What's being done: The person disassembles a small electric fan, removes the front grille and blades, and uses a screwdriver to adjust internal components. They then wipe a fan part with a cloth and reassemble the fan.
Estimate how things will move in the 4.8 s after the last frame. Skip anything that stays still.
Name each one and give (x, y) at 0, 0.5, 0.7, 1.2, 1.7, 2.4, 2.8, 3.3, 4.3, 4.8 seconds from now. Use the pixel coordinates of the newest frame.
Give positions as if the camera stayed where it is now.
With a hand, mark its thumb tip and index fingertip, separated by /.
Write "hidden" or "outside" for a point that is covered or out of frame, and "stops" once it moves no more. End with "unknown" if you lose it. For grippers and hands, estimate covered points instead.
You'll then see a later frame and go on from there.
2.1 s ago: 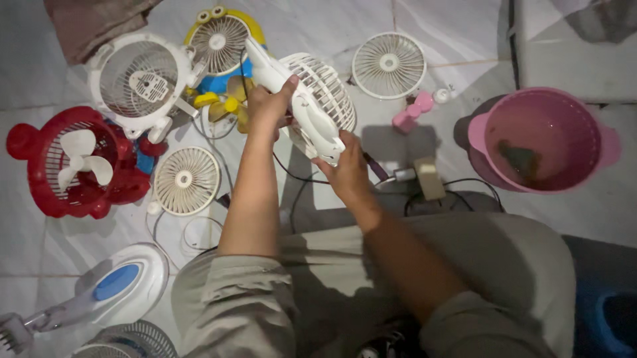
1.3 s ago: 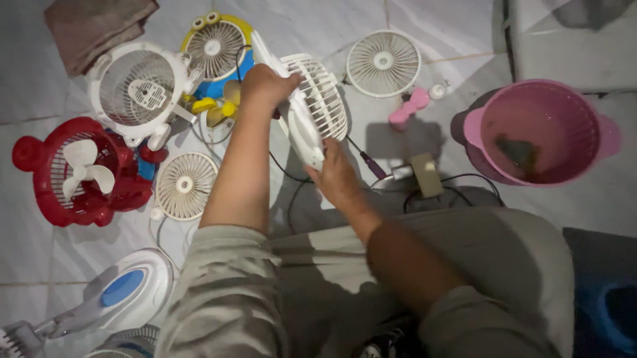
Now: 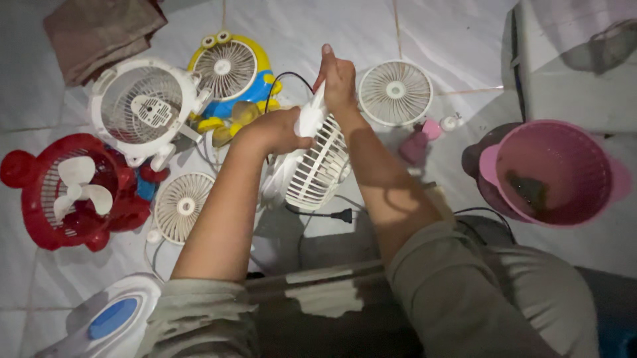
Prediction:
white fan body with rear grille: (311, 154) (306, 155) (303, 156) (311, 154) (308, 140) (310, 132) (313, 136) (316, 127) stops
left hand: (313, 145)/(307, 120) (275, 208)/(239, 172) (269, 197)/(257, 167) (275, 193)/(268, 171) (278, 184)/(267, 164) (283, 178)/(272, 157) (290, 177)/(276, 154) (298, 176)/(283, 156) stops
right hand: (328, 49)/(318, 84) (334, 49)/(326, 84) (335, 50)/(326, 85) (336, 56)/(328, 80) (447, 121)/(453, 122) (453, 126)/(460, 123) (419, 97)/(420, 88) (308, 161)/(316, 157) (314, 177)/(315, 168) (316, 176)/(315, 161)

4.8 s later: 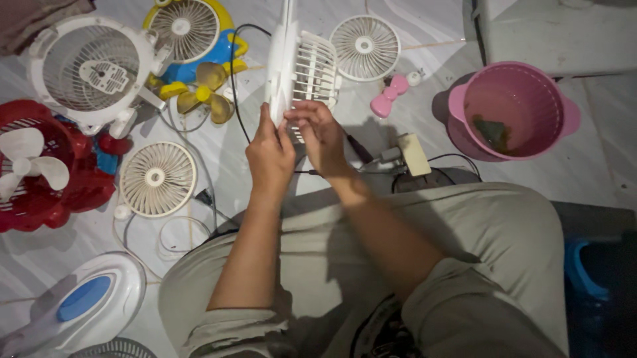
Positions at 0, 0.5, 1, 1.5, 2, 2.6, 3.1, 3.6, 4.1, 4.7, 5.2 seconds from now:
dark-handled screwdriver: (356, 147) (351, 132) (356, 130) (326, 124) (324, 123) (317, 116) (324, 112) (323, 117) stops
right hand: (301, 122)/(298, 106) (354, 133)/(358, 130) (349, 127)/(340, 113) (337, 135)/(326, 121) (337, 134)/(324, 119) (338, 129)/(323, 112) (335, 121)/(332, 109) (342, 120)/(341, 101) (343, 116)/(348, 98) (339, 132)/(344, 101) (346, 122)/(346, 104)

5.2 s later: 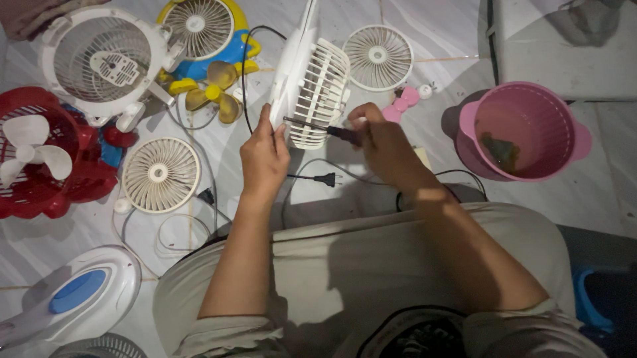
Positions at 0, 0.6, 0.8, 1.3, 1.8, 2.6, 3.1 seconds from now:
white fan body with rear grille: (310, 84) (309, 84) (306, 85) (300, 70) stops
dark-handled screwdriver: (330, 130) (330, 128) (329, 128) (325, 118) (325, 114) (326, 115) (330, 116)
left hand: (280, 128)/(267, 103) (280, 127)/(266, 104) (277, 128)/(263, 105) (272, 117)/(257, 93) (272, 110)/(257, 83) stops
right hand: (355, 134)/(356, 116) (354, 126)/(360, 113) (350, 139)/(359, 108) (347, 129)/(354, 100) (347, 127)/(352, 107) (344, 127)/(354, 96) (345, 117)/(354, 93)

